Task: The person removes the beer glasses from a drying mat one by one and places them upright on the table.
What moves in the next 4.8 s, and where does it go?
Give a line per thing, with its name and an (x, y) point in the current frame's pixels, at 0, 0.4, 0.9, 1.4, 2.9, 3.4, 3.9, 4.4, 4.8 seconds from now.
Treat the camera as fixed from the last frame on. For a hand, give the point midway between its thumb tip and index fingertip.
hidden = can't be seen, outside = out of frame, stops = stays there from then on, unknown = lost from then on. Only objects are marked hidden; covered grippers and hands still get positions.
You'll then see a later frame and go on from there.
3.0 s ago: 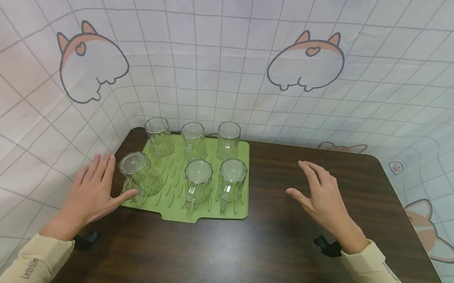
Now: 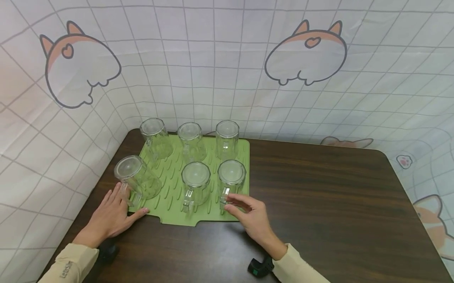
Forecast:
clear glass beer mug: (231, 181) (231, 181) (231, 181) (231, 181) (234, 175) (239, 170) (244, 162) (248, 156) (252, 154)
right hand: (226, 200) (222, 201) (221, 202) (221, 201) (229, 196) (235, 191) (243, 184) (247, 182) (252, 180)

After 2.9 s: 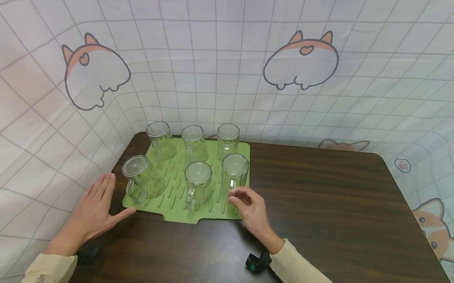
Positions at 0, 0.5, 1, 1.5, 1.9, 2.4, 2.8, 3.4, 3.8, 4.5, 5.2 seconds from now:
clear glass beer mug: (234, 174) (238, 168) (244, 161) (247, 155) (251, 153) (252, 153) (251, 155) (256, 159) (257, 160) (259, 165) (258, 168)
left hand: (127, 189) (118, 181) (123, 170) (143, 163) (162, 163) (180, 165) (195, 164) (214, 165) (224, 165) (236, 169) (235, 171)
right hand: (229, 194) (235, 189) (242, 182) (247, 179) (251, 178) (252, 178) (251, 180) (257, 185) (258, 186) (256, 193) (256, 195)

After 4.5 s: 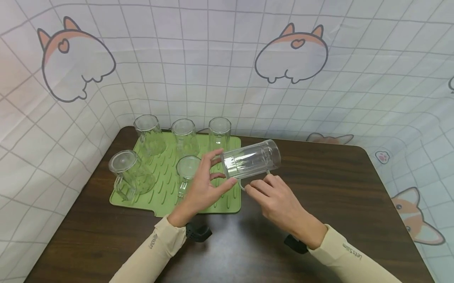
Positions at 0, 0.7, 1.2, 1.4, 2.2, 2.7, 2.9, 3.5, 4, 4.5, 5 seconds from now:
right hand: (250, 187) (250, 189) (250, 190) (249, 191) (273, 175) (275, 173) (273, 175) (270, 176) (269, 177) (273, 177) (272, 181)

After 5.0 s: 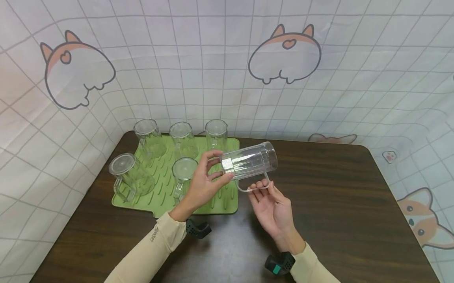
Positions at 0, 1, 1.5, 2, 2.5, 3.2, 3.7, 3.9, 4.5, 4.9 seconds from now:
clear glass beer mug: (249, 161) (248, 155) (255, 150) (259, 146) (260, 142) (265, 137) (267, 134) (268, 134) (266, 135) (265, 136)
left hand: (227, 163) (218, 153) (213, 152) (198, 149) (177, 151) (143, 157) (129, 165) (126, 170) (123, 178) (124, 183)
right hand: (265, 181) (265, 178) (272, 172) (277, 168) (278, 163) (278, 158) (276, 153) (275, 152) (270, 150) (267, 150)

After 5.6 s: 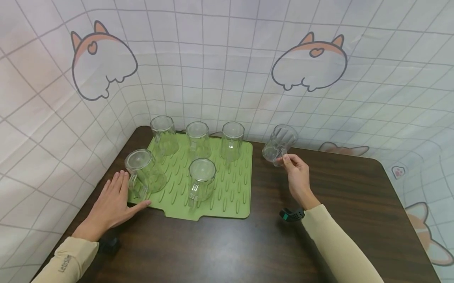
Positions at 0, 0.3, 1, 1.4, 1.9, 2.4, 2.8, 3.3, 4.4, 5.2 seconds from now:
right hand: (279, 156) (276, 157) (273, 157) (271, 156) (269, 155) (279, 154) (277, 157) (268, 165) (227, 190) (206, 194)

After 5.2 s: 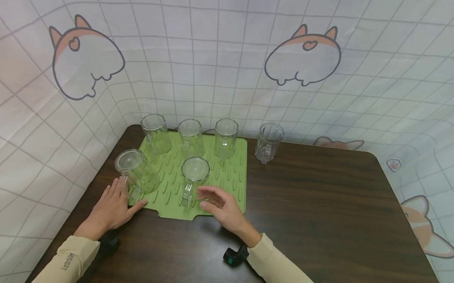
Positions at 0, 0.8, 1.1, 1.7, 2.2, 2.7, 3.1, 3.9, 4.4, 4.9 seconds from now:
clear glass beer mug: (196, 178) (196, 178) (196, 178) (196, 179) (196, 179) (193, 177) (195, 174) (199, 170) (204, 166) (209, 163)
right hand: (200, 193) (191, 196) (187, 198) (187, 202) (191, 200) (194, 200) (198, 198) (203, 193) (210, 189) (216, 185)

